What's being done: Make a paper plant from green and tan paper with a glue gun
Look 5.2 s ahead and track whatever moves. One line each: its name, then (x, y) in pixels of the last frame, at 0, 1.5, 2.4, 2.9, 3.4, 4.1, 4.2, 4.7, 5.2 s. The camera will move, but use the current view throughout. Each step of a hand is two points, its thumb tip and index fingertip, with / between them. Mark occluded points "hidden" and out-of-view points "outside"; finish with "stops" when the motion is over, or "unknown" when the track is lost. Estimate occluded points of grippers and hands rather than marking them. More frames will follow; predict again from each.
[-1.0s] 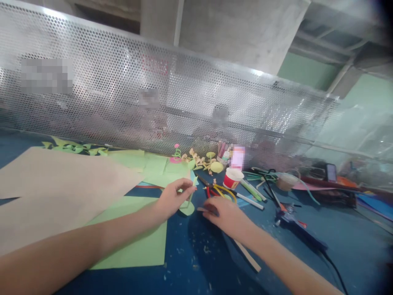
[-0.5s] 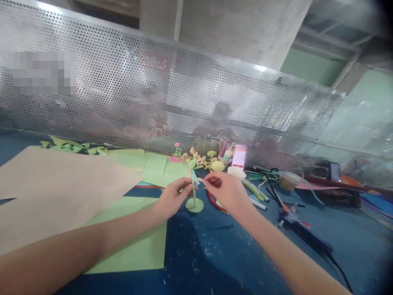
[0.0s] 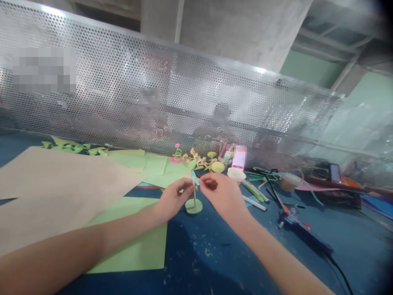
green paper stem with round base: (195, 197) (190, 201) (188, 200) (189, 199) (190, 195) (193, 192) (194, 192) (201, 203) (205, 210)
narrow tan paper strip: (200, 182) (197, 184) (197, 182) (211, 206) (213, 207) (214, 204) (211, 200) (181, 202) (207, 183)
left hand: (194, 187)/(197, 189) (193, 186)/(194, 185) (192, 188)/(196, 184) (192, 188)/(195, 183) (193, 189)/(194, 186) (192, 198)/(193, 197) (193, 198)/(194, 196) (197, 206)/(203, 205) (200, 211)/(208, 210)
right hand: (203, 184)/(200, 184) (197, 184)/(198, 183) (198, 182)/(197, 183) (198, 183)/(197, 182) (198, 184)/(199, 181) (216, 199)/(205, 203) (216, 198)/(203, 201) (207, 197)/(207, 203) (205, 195)/(207, 194)

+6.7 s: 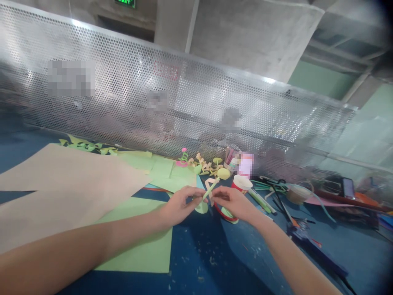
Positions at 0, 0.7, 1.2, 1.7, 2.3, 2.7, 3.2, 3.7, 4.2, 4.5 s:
green paper stem with round base: (206, 195) (204, 202) (216, 225) (216, 206) (202, 190) (200, 191) (201, 193) (202, 194) stops
narrow tan paper strip: (210, 188) (218, 191) (219, 215) (229, 200) (209, 185) (208, 181) (207, 184) (208, 185) (209, 183) (213, 186)
left hand: (202, 198)/(210, 200) (201, 203)/(205, 200) (210, 224)/(209, 214) (206, 208)/(206, 198) (200, 191)/(201, 182) (200, 190)/(201, 182) (202, 193)/(203, 183) (202, 194)/(204, 184) (204, 195)/(208, 186) (206, 194)/(208, 187)
right hand: (212, 198)/(211, 199) (209, 210)/(208, 214) (219, 211)/(217, 211) (220, 190)/(222, 192) (216, 190)/(213, 189) (215, 184)/(213, 182) (212, 187)/(213, 188) (211, 187)/(212, 188) (213, 187)/(212, 186) (224, 192)/(222, 186)

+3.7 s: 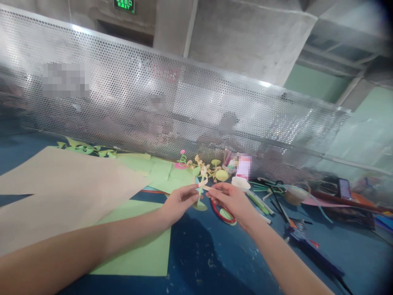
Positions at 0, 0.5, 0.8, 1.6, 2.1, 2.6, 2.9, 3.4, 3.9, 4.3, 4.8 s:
green paper stem with round base: (200, 196) (202, 198) (202, 196) (200, 194) (204, 195) (210, 199) (209, 202) stops
narrow tan paper strip: (206, 187) (206, 185) (211, 188) (213, 189) (215, 189) (218, 188) (218, 189) (218, 191) (218, 194) (218, 195) (222, 201)
blue glue gun: (306, 247) (306, 247) (306, 247) (305, 241) (312, 213) (271, 211) (270, 211) (265, 214) (264, 217) (262, 217) (313, 237)
left hand: (200, 196)/(202, 187) (202, 197)/(206, 189) (204, 196)/(206, 189) (201, 194)/(204, 187) (205, 194)/(208, 190) (210, 197)/(216, 197) (212, 198)/(216, 200) (215, 200)/(216, 209) (215, 202)/(216, 212) (214, 203)/(215, 214) (213, 200)/(213, 212)
right hand: (209, 190)/(210, 190) (210, 189)/(209, 188) (221, 194)/(220, 188) (308, 247)/(313, 245) (301, 221)/(285, 222) (263, 220)/(252, 233) (260, 220)/(250, 232) (258, 224)/(247, 233) (257, 228)/(248, 234) (254, 228)/(245, 231) (303, 244)/(302, 240)

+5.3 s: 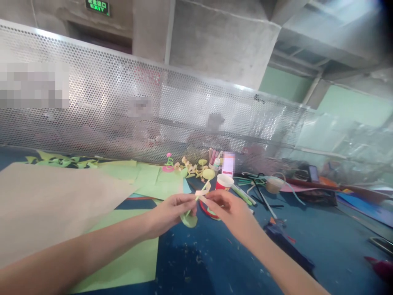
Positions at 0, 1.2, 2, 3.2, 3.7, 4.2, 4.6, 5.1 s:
green paper stem with round base: (193, 206) (192, 204) (189, 225) (202, 212) (199, 208) (198, 207) (198, 205) (199, 204)
narrow tan paper strip: (201, 196) (199, 191) (206, 212) (209, 200) (202, 195) (198, 196) stops
left hand: (198, 201)/(198, 213) (195, 199)/(201, 196) (201, 217)/(202, 213) (199, 216)/(198, 201) (199, 214)/(200, 202) (200, 211)/(199, 210) (199, 212)/(198, 208) (198, 212)/(199, 199)
right hand: (209, 200)/(206, 197) (206, 196)/(205, 197) (205, 219)/(198, 218) (209, 200)/(206, 202) (204, 207)/(200, 204) (202, 208)/(196, 205) (202, 207)/(206, 200) (202, 205)/(205, 198)

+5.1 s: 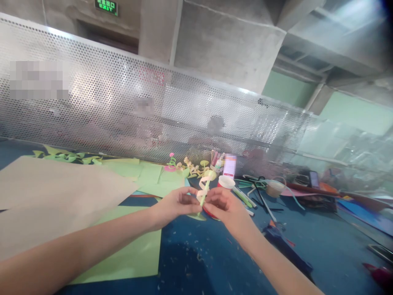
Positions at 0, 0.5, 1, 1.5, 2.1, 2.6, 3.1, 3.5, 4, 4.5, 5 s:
green paper stem with round base: (202, 202) (203, 204) (203, 203) (203, 202) (202, 201) (202, 195) (202, 198) (202, 200) (197, 198) (205, 210) (207, 218)
narrow tan paper strip: (201, 193) (201, 193) (202, 194) (203, 196) (203, 194) (203, 198) (205, 199) (207, 200) (204, 199) (210, 206) (209, 214)
left hand: (202, 210)/(201, 197) (202, 211)/(201, 203) (202, 209)/(201, 204) (200, 205)/(202, 202) (198, 204)/(200, 202) (198, 201)/(199, 200) (197, 204)/(199, 202) (196, 205)/(197, 203) (192, 203)/(193, 201) (199, 217)/(201, 214) (202, 225)/(204, 225)
right hand: (205, 203)/(208, 197) (206, 204)/(208, 198) (207, 205)/(210, 199) (206, 203)/(209, 198) (206, 202)/(210, 198) (211, 196)/(206, 197) (212, 196)/(206, 195) (215, 200)/(210, 198) (260, 226)/(271, 239) (212, 209)/(204, 208) (212, 216)/(205, 209)

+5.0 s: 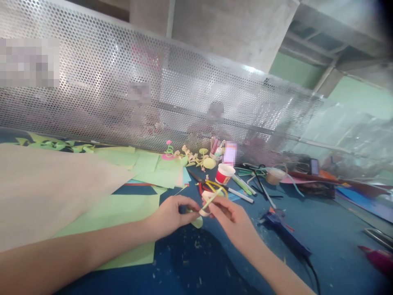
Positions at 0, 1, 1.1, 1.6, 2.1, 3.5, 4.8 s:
green paper stem with round base: (205, 206) (201, 210) (201, 210) (201, 209) (200, 206) (198, 215) (197, 218)
narrow tan paper strip: (206, 202) (208, 203) (209, 203) (209, 205) (208, 203) (200, 232) (207, 203)
left hand: (199, 214)/(202, 214) (200, 215)/(204, 198) (200, 215)/(204, 198) (199, 214)/(202, 195) (199, 212)/(201, 197) (197, 219)/(201, 216) (198, 217)/(203, 218)
right hand: (210, 205)/(202, 197) (211, 211)/(206, 205) (212, 210)/(208, 204) (213, 213)/(209, 209) (214, 212)/(209, 206) (207, 219)/(200, 219) (210, 198)/(209, 201)

